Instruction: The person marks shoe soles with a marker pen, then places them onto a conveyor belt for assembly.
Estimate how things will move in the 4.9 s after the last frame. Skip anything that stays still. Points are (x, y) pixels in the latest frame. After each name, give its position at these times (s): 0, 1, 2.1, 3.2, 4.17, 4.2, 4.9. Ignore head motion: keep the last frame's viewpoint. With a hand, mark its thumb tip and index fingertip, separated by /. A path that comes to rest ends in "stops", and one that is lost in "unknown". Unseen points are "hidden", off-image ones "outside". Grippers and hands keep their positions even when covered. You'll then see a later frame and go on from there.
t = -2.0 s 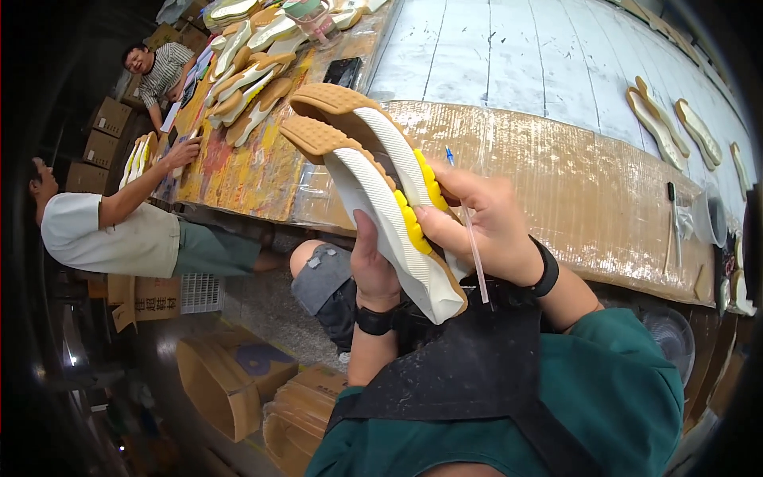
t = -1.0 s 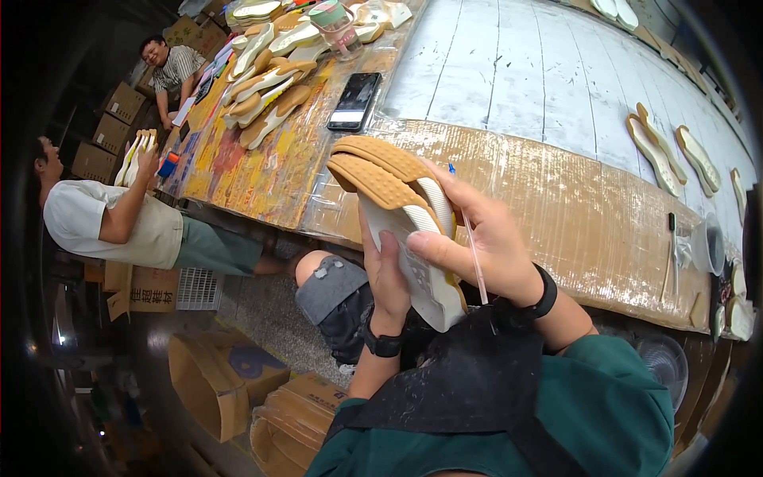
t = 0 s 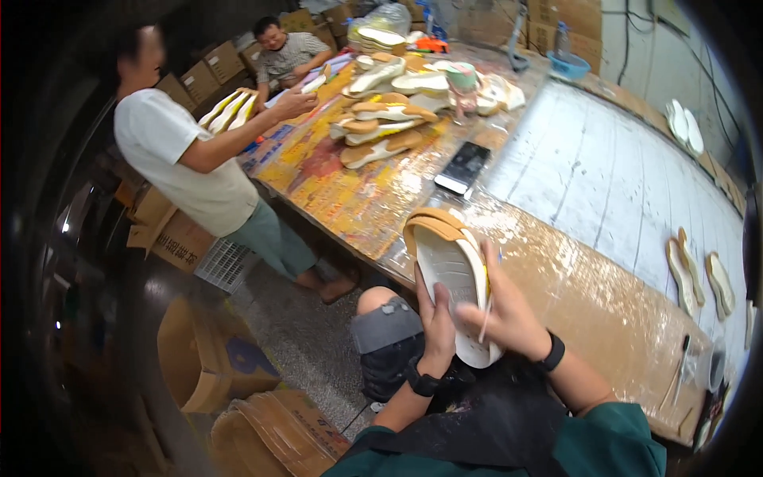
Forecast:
pair of white and tan shoe soles: (453, 284) (391, 115) stops
pair of white and tan shoe soles: (684, 272) (684, 272) (684, 272) (663, 252) (591, 203) (585, 205) (526, 256)
thin marker pen with blue tip: (488, 308) hidden (577, 248) hidden hidden hidden (566, 305)
left hand: (438, 284)/(419, 264) (432, 306)/(434, 298) (432, 306)/(434, 299) (421, 297)/(423, 291) (489, 302)/(482, 274) (506, 299)/(493, 262) (482, 257)/(494, 244)
right hand: (464, 307)/(489, 241) (356, 162)/(355, 175) (591, 220)/(579, 219) (686, 263)/(681, 272) (602, 238)/(586, 235) (594, 241)/(574, 238) (538, 305)/(554, 246)

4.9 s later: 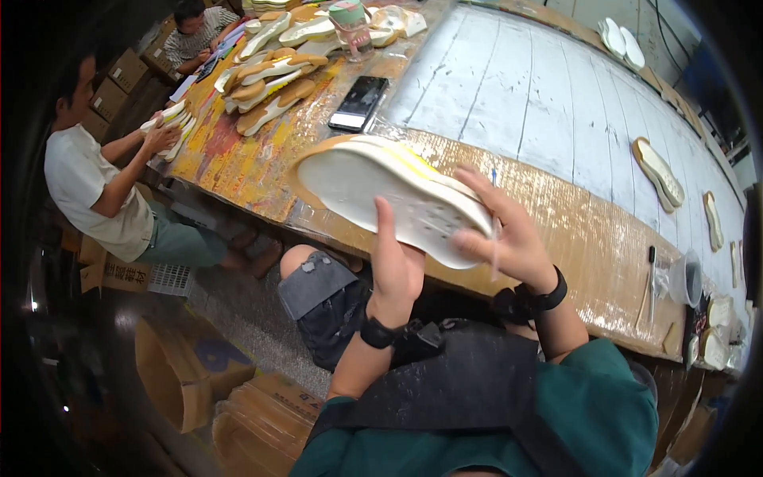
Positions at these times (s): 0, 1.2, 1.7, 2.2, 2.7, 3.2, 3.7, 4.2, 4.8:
pair of white and tan shoe soles: (396, 197) (399, 236) (412, 250) (416, 251) (421, 252) (401, 249) (387, 234) (316, 128) (257, 42)
thin marker pen with blue tip: (495, 238) (487, 274) (477, 276) (475, 273) (475, 265) (485, 269) (435, 280) hidden hidden
left hand: (378, 200)/(397, 180) (409, 259)/(407, 223) (420, 280)/(389, 214) (425, 250)/(397, 211) (436, 258)/(406, 214) (381, 288)/(402, 240) (378, 241)/(368, 210) (312, 265)/(315, 248) (331, 262)/(332, 247)
right hand: (458, 244)/(467, 170) (451, 271)/(454, 208) (445, 266)/(449, 215) (444, 262)/(440, 220) (444, 250)/(443, 211) (451, 256)/(458, 206) (404, 311)/(416, 221) (302, 130)/(293, 128) (326, 150)/(329, 154)

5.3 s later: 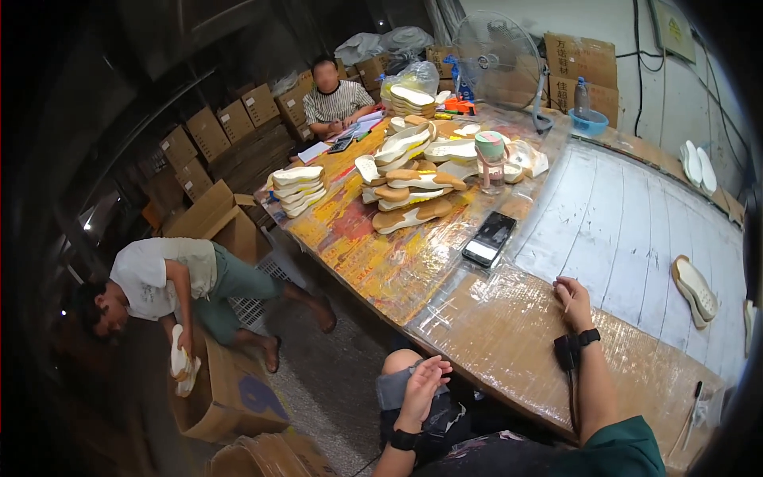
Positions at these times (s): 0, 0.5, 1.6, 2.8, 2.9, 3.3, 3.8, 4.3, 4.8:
thin marker pen with blue tip: (565, 298) (565, 301) (565, 303) hidden hidden (540, 274) (542, 289) stops
right hand: (558, 287)/(556, 280) (556, 290)/(554, 283) (556, 289)/(553, 282) (557, 203)/(559, 184) (552, 168)/(555, 157) (542, 264)/(542, 262) (539, 280)/(539, 274) stops

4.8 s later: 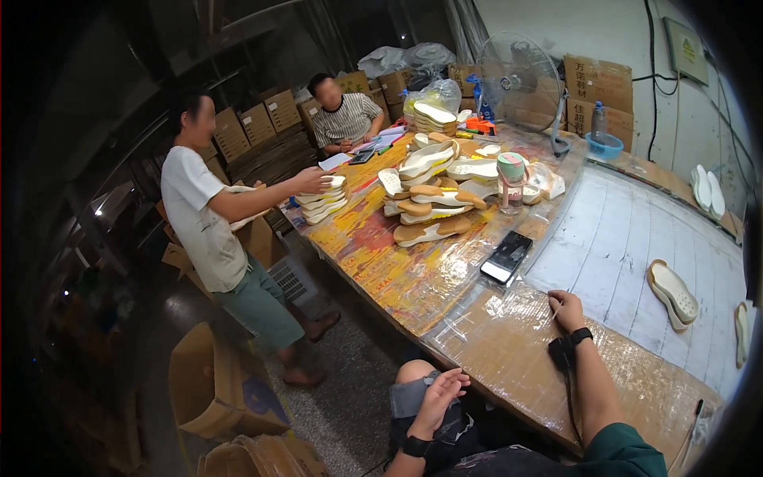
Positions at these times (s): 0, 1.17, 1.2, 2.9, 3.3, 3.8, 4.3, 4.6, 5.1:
thin marker pen with blue tip: (556, 309) (556, 310) (557, 311) (559, 308) (558, 309) (557, 303) (540, 302) (547, 304) (554, 306)

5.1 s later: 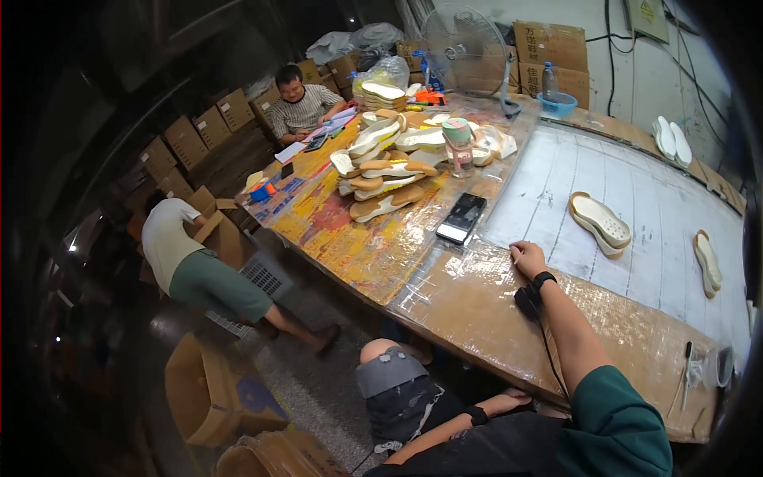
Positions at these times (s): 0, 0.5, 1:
pair of white and tan shoe soles: (600, 223) (600, 223) (583, 209)
left hand: (530, 398)/(531, 398) (486, 388)/(490, 381) (493, 400)/(498, 393)
right hand: (513, 247)/(511, 247) (623, 227)/(629, 234) (584, 225)/(584, 223)

